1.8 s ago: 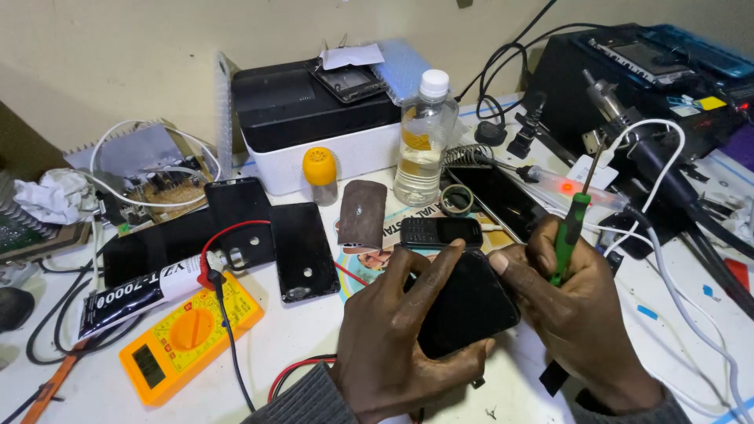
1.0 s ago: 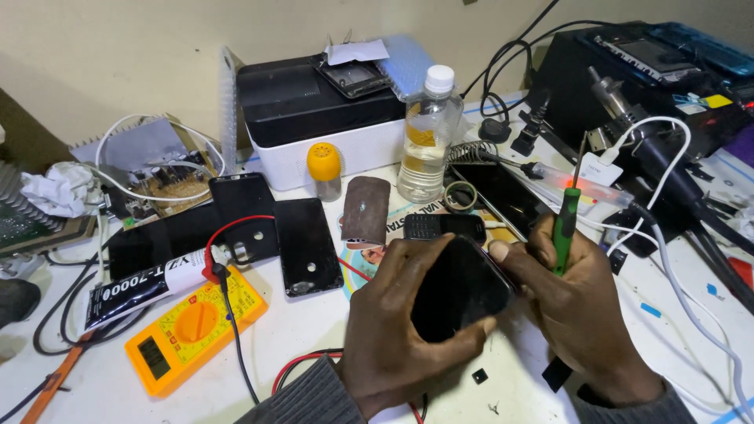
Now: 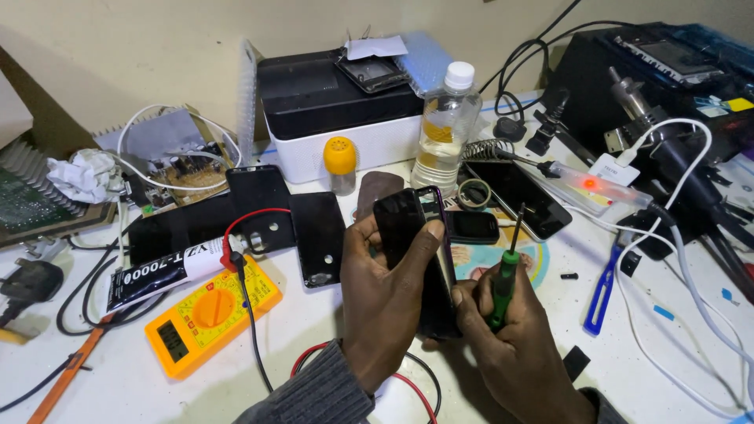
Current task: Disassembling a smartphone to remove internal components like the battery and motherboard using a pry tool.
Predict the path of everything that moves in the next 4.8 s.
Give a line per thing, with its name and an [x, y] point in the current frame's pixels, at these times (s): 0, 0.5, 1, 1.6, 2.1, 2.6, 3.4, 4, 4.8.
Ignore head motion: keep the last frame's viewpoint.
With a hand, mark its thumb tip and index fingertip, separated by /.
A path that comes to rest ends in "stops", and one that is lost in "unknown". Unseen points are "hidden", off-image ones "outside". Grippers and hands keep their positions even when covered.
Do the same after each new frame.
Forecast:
smartphone body with battery and motherboard: [412, 261] [399, 256] [384, 251] [377, 244] [397, 254] [387, 231] [353, 220] [374, 232] [376, 235]
phone back frame with metal plate: [442, 259] [429, 253] [445, 240] [457, 272] [467, 289] [457, 304] [473, 310] [446, 317] [446, 317]
green-handled screwdriver: [505, 274] [491, 285] [526, 249] [527, 232] [497, 254] [503, 247] [538, 282] [531, 280] [462, 231]
left hand: [434, 226]/[399, 216] [408, 213]/[393, 206] [358, 199]/[394, 200] [318, 188]/[396, 171] [341, 194]/[415, 182] [345, 188]/[427, 193] [297, 190]/[375, 172] [325, 190]/[400, 190] [328, 194]/[404, 190]
right hand: [458, 293]/[475, 304] [449, 307]/[461, 307] [486, 276]/[503, 293] [510, 262]/[511, 272] [463, 283]/[493, 282] [511, 260]/[495, 232] [516, 309]/[522, 267] [509, 291]/[503, 267] [456, 288]/[444, 262]

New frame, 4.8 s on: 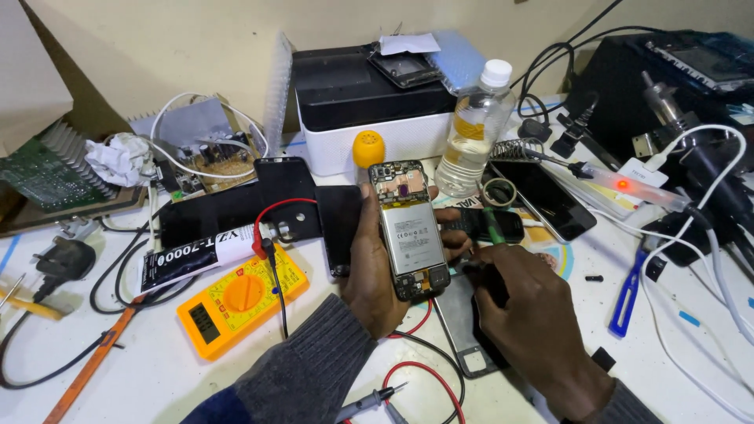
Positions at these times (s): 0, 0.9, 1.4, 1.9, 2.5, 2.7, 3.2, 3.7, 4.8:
smartphone body with battery and motherboard: [409, 231] [438, 226] [438, 228] [439, 229] [447, 232] [442, 231] [442, 227] [440, 233] [435, 231]
green-handled screwdriver: [495, 231] [565, 283] [538, 333] [527, 331] [522, 317] [520, 303] [528, 305] [522, 306] [540, 300]
left hand: [364, 189]/[437, 188] [394, 190]/[473, 206] [400, 192]/[465, 213] [402, 196]/[467, 218] [414, 199]/[478, 236] [413, 202]/[476, 239] [409, 200]/[478, 236] [411, 206]/[474, 237] [403, 206]/[472, 230]
right hand: [486, 288]/[475, 260] [601, 296]/[590, 281] [530, 340]/[539, 316] [521, 340]/[530, 312] [520, 326]/[516, 308] [517, 316]/[505, 299] [521, 320]/[517, 299] [525, 323]/[525, 299] [538, 312]/[546, 290]

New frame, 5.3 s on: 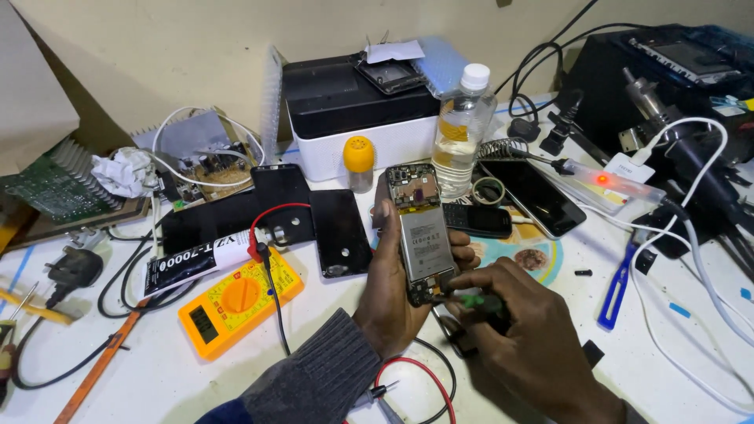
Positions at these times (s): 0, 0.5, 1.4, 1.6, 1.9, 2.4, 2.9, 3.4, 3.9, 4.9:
smartphone body with battery and motherboard: [422, 234] [422, 233] [403, 222] [405, 222] [405, 222] [415, 225] stops
green-handled screwdriver: [474, 302] [446, 318] [482, 308] [480, 308] [480, 308] [483, 305] [483, 301] [492, 298] [496, 299] [508, 296]
left hand: [378, 207]/[459, 228] [385, 203]/[460, 232] [362, 198]/[430, 205] [361, 197]/[432, 205] [363, 198]/[433, 204] [380, 199]/[444, 212] [386, 203]/[444, 218] [388, 205]/[449, 224] [390, 207]/[451, 230] [389, 210]/[454, 231]
right hand: [454, 314]/[451, 283] [452, 313]/[454, 300] [481, 320]/[482, 293] [480, 320]/[480, 293] [479, 322]/[479, 293] [469, 326]/[486, 284] [501, 299]/[491, 286] [500, 318]/[497, 300] [517, 291]/[508, 295] [498, 310]/[500, 288]

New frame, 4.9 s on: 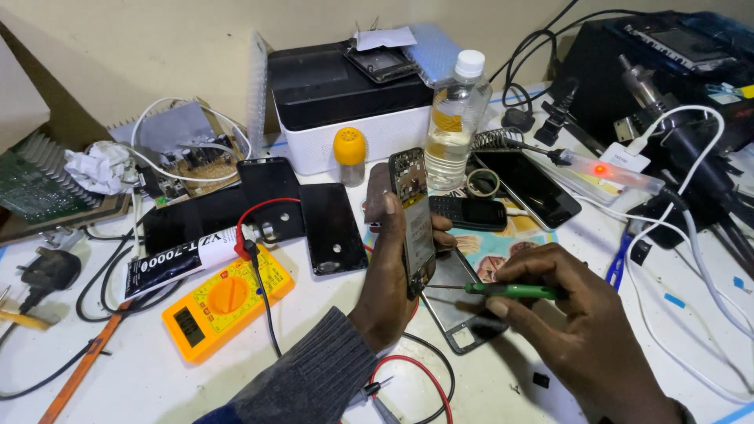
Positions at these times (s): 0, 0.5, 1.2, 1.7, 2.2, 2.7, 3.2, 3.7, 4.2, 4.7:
smartphone body with battery and motherboard: [413, 221] [403, 221] [421, 229] [418, 229] [424, 238] [416, 230] [416, 228] [420, 234] [427, 222] [461, 240]
green-handled screwdriver: [504, 290] [528, 281] [436, 322] [461, 299] [483, 284] [502, 287] [518, 296] [552, 257] [560, 234] [601, 186]
left hand: [382, 203]/[448, 224] [363, 198]/[430, 203] [386, 200]/[462, 231] [378, 199]/[460, 228] [383, 200]/[471, 231] [365, 196]/[449, 204] [365, 194]/[461, 223] [373, 197]/[467, 223] [387, 198]/[457, 192] [405, 205]/[478, 226]
right hand: [494, 305]/[496, 282] [530, 294]/[541, 282] [444, 314]/[442, 292] [443, 313]/[442, 282] [483, 291]/[458, 270] [504, 297]/[494, 265] [521, 296]/[522, 279] [485, 287]/[525, 282] [477, 277]/[500, 270] [519, 224]/[566, 218]

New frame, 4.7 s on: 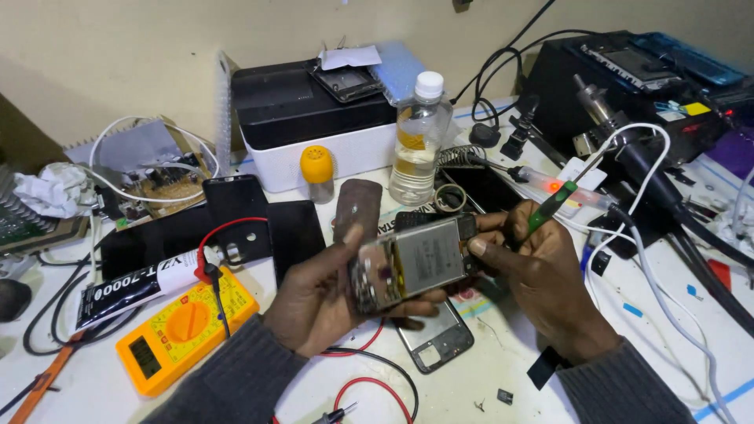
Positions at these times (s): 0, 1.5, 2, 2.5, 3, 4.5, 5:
smartphone body with battery and motherboard: [418, 260] [392, 335] [398, 331] [396, 332] [400, 328] [390, 327] [391, 321]
green-handled screwdriver: [551, 205] [511, 339] [582, 293] [522, 301] [497, 319] [512, 285] [511, 306]
left hand: [357, 229]/[434, 246] [418, 266]/[428, 263] [419, 272]/[430, 264] [415, 264]/[426, 267] [423, 311]/[436, 268] [404, 274]/[428, 256] [392, 240]/[431, 234]
right hand: [477, 242]/[521, 235] [437, 300]/[487, 333] [490, 262]/[526, 295] [438, 301]/[440, 272] [438, 284]/[436, 280] [510, 293]/[530, 275] [525, 298]/[539, 295]

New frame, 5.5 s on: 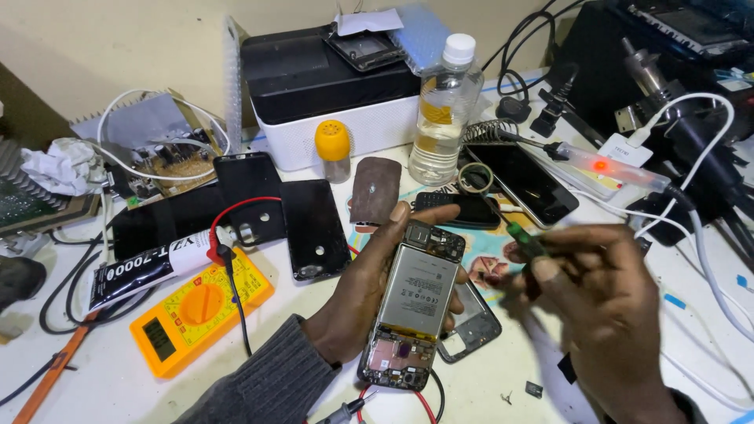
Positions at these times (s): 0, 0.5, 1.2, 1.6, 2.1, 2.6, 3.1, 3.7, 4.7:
smartphone body with battery and motherboard: [413, 305] [416, 318] [392, 299] [380, 290] [381, 291] [366, 270] [302, 210] [317, 221] [360, 319]
phone back frame with metal plate: [467, 318] [467, 318] [467, 318] [467, 318] [467, 318] [467, 318] [439, 320] [436, 338] [407, 347]
green-handled screwdriver: [528, 244] [476, 273] [476, 286] [552, 251] [543, 273] [518, 299] stops
left hand: [399, 205]/[460, 211] [416, 217]/[468, 221] [388, 197]/[439, 230] [369, 185]/[425, 217] [375, 191]/[436, 250] [356, 173]/[418, 233] [268, 119]/[346, 170] [296, 128]/[355, 178] [422, 237]/[435, 267]
right hand: [548, 270]/[554, 248] [475, 283]/[471, 268] [466, 305]/[454, 288] [541, 255]/[529, 248] [523, 275]/[520, 248] [470, 373]/[472, 330] [500, 370]/[494, 358] [513, 405]/[491, 381] [489, 283]/[419, 245]

